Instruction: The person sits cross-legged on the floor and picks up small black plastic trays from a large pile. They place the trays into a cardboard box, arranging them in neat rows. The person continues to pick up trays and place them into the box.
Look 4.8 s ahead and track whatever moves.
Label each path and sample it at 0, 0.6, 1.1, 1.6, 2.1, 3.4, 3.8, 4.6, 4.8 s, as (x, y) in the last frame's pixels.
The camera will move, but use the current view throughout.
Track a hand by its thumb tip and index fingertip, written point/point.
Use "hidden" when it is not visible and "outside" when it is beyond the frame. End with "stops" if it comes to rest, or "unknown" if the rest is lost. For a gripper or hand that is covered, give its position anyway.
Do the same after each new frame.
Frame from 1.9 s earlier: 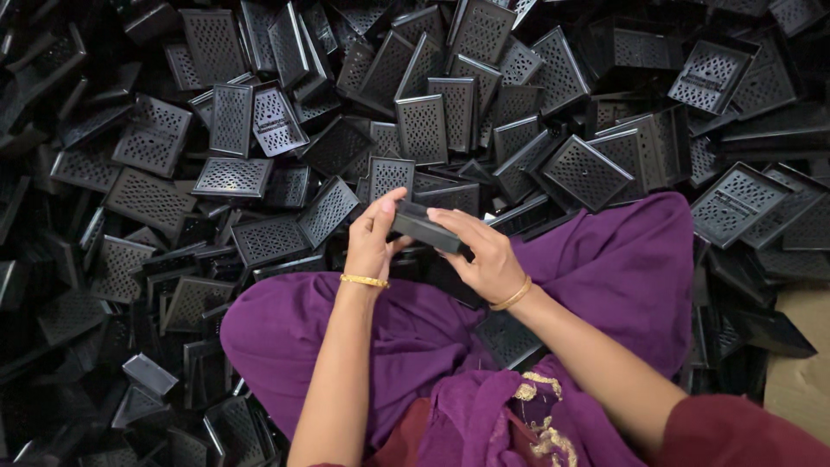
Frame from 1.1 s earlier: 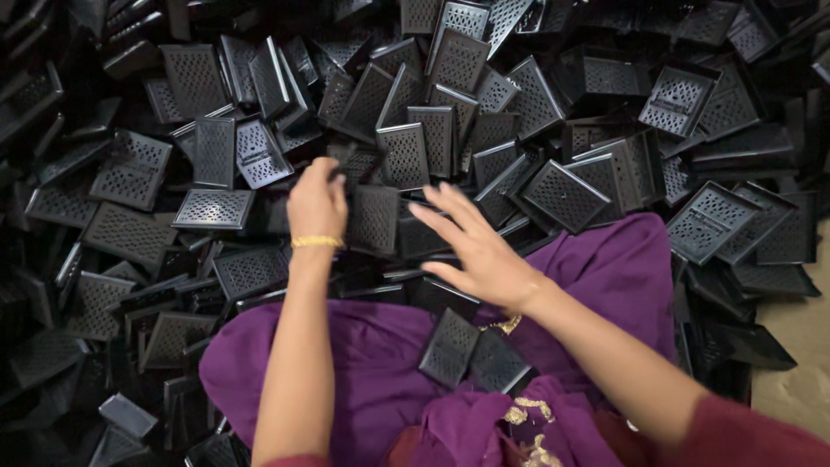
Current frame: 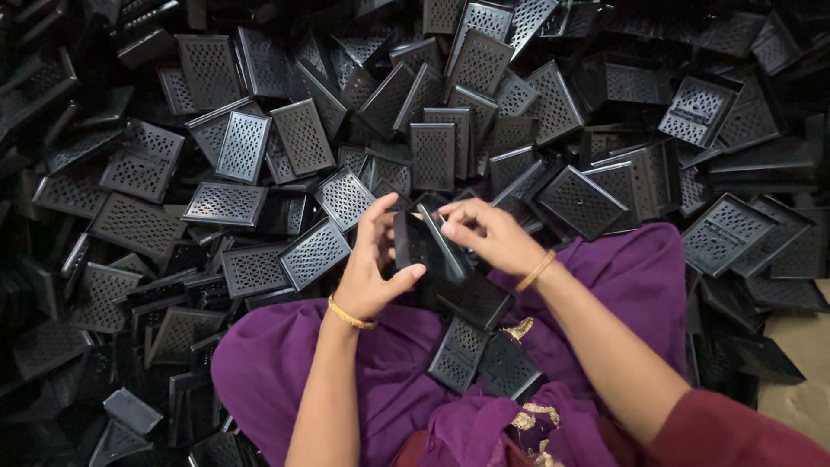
black perforated plastic tray: (403, 241) (414, 246) (435, 243) (461, 273) (508, 356) stops
black perforated plastic tray: (444, 241) (453, 246) (445, 245) (461, 276) (508, 356) stops
black perforated plastic tray: hidden hidden hidden hidden (417, 223) (427, 252) (443, 242) (474, 296) (478, 303)
black perforated plastic tray: hidden hidden hidden hidden (514, 170) (463, 253) (451, 245) (475, 296) (478, 303)
left hand: (427, 277)/(405, 214) (440, 281)/(427, 212) (421, 252)/(413, 207) (410, 234)/(416, 212) (405, 256)/(396, 247) (458, 289)/(427, 193) (424, 241)/(416, 206) (479, 240)/(481, 230) (493, 247)/(495, 236)
right hand: (451, 228)/(451, 226) (443, 283)/(442, 213) (440, 288)/(440, 218) (482, 307)/(464, 268) (521, 222)/(488, 183) (462, 283)/(451, 221) (454, 280)/(450, 218) (499, 241)/(494, 224) (502, 228)/(499, 215)

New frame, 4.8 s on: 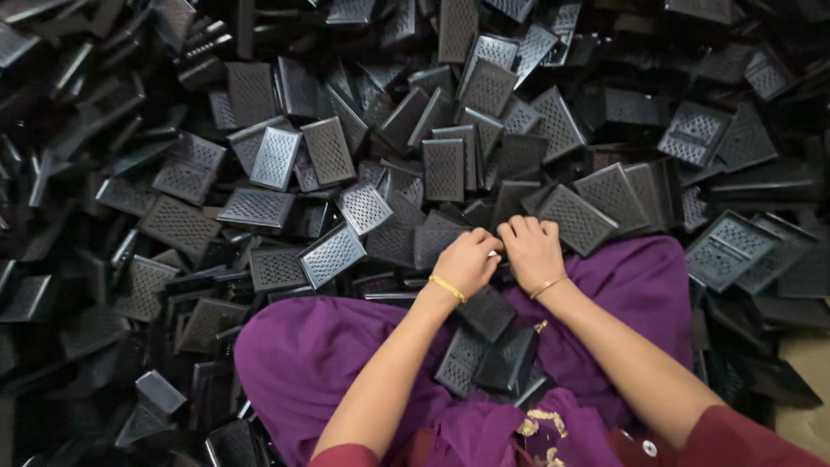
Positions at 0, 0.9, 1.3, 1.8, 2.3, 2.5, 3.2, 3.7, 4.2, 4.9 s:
black perforated plastic tray: hidden (375, 241) (382, 245) (391, 230) (411, 243) (419, 248) (457, 319) (484, 369) stops
black perforated plastic tray: hidden hidden (446, 189) (428, 224) (435, 244) (428, 250) (461, 319) (484, 369) stops
black perforated plastic tray: hidden hidden hidden hidden hidden hidden hidden (441, 204) (513, 225) (452, 233)
left hand: (496, 259)/(499, 248) (350, 229)/(352, 201) (343, 227)/(353, 204) (406, 259)/(384, 196) (421, 277)/(405, 210) (413, 254)/(403, 214) (375, 196)/(371, 180) (439, 217)/(433, 215) (393, 135)/(372, 126) (441, 259)/(427, 184)
right hand: (507, 242)/(504, 229) (437, 248)/(433, 200) (475, 184)/(480, 178) (423, 260)/(420, 191) (429, 277)/(417, 211) (423, 281)/(415, 217) (483, 318)/(462, 294) (435, 238)/(446, 168) (506, 208)/(503, 177) (441, 270)/(448, 202)

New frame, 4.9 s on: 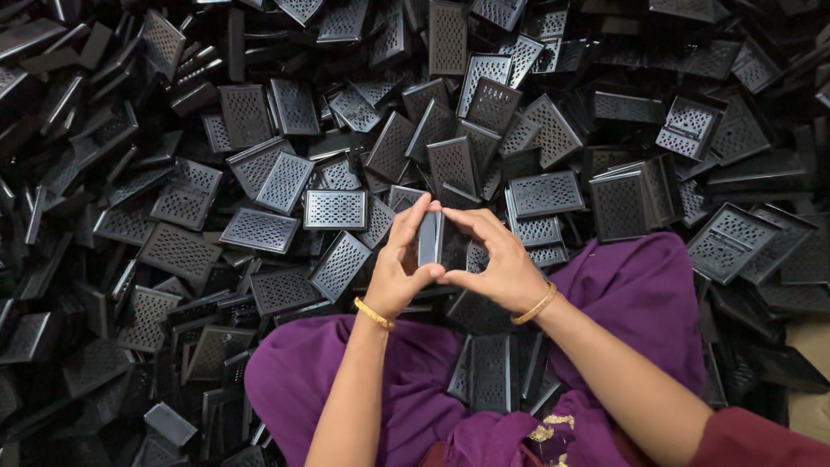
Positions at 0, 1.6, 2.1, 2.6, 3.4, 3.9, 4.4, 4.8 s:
black perforated plastic tray: (428, 240) (461, 358) stops
black perforated plastic tray: (453, 243) (461, 358) stops
smartphone in gold case: hidden hidden hidden (805, 3) outside outside outside outside
left hand: (443, 270)/(424, 195) (386, 217)/(380, 196) (382, 222)/(378, 204) (422, 177)/(436, 161) outside unknown

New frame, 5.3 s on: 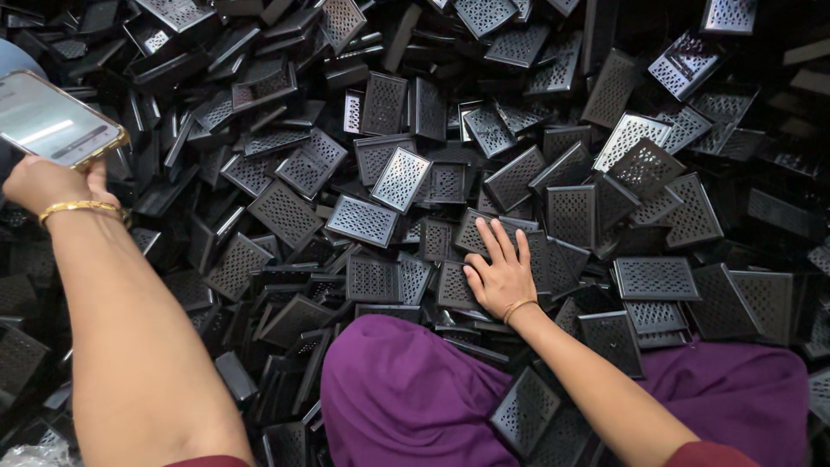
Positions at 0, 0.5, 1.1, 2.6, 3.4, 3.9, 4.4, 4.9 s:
smartphone in gold case: (54, 122) (64, 131) (74, 141) (47, 128) (23, 107) (20, 105) hidden hidden
left hand: (24, 123)/(23, 85) (25, 133)/(38, 97) (47, 161)/(51, 126) outside outside outside unknown

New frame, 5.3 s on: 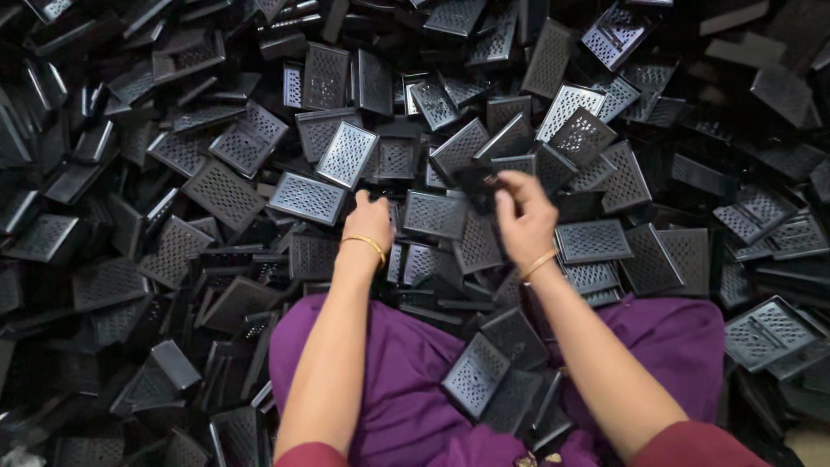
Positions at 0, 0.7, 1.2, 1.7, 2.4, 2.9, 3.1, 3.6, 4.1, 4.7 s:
black perforated plastic tray: (379, 201) (460, 239) (475, 252) (470, 247) (481, 334) stops
black perforated plastic tray: (480, 188) (479, 236) (499, 255) (474, 249) (481, 334) stops
black perforated plastic tray: hidden hidden hidden hidden hidden hidden (433, 207) (452, 215) (450, 234) (456, 233)
black perforated plastic tray: hidden hidden hidden hidden hidden hidden hidden (577, 178) (484, 244) (460, 236)
left hand: (386, 221)/(381, 204) (462, 272)/(454, 207) (464, 290)/(467, 221) (417, 222)/(434, 224) (391, 191)/(387, 184) (435, 228)/(434, 209) (424, 235)/(439, 218) (437, 241)/(430, 226) (460, 266)/(460, 198) (428, 210)/(439, 204)
right hand: (502, 194)/(504, 178) (476, 271)/(485, 236) (477, 287)/(479, 221) (468, 267)/(473, 233) (519, 224)/(536, 188) (563, 177)/(577, 148) (547, 203)/(553, 176) (547, 205)/(564, 159) (471, 273)/(474, 204) (464, 270)/(475, 229)

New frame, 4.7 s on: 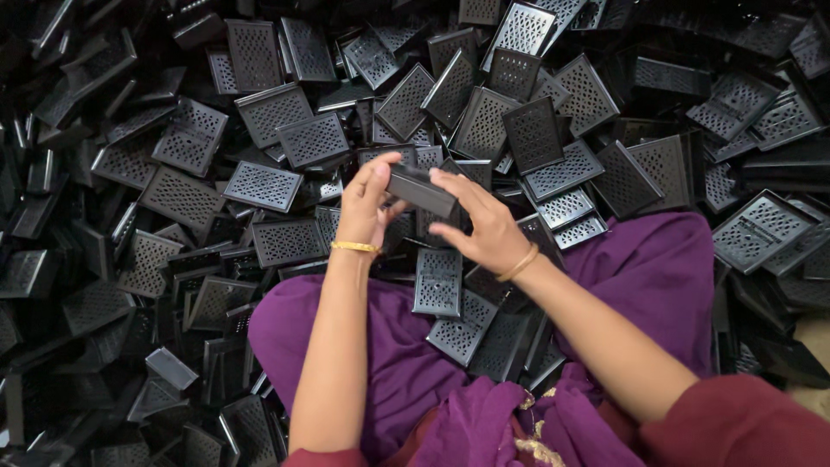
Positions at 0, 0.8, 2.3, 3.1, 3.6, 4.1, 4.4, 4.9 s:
black perforated plastic tray: (420, 189) (457, 355) stops
black perforated plastic tray: (425, 192) (457, 355) stops
black perforated plastic tray: hidden hidden (445, 116) (440, 201) (445, 209) (452, 205) (456, 205) (471, 202)
black perforated plastic tray: hidden hidden (534, 160) (474, 203) (475, 212) (454, 208) (459, 207) (472, 208)
left hand: (391, 172)/(403, 164) (395, 183)/(387, 164) (429, 153)/(421, 131) (469, 246)/(435, 155) (477, 253)/(435, 150) (416, 190)/(424, 185) (421, 191)/(428, 188) (438, 222)/(443, 195)
right hand: (436, 225)/(437, 182) (481, 217)/(472, 197) (562, 133)/(537, 109) (475, 238)/(465, 166) (470, 247)/(462, 171) (469, 222)/(463, 186) (473, 220)/(467, 182) (490, 227)/(487, 197)

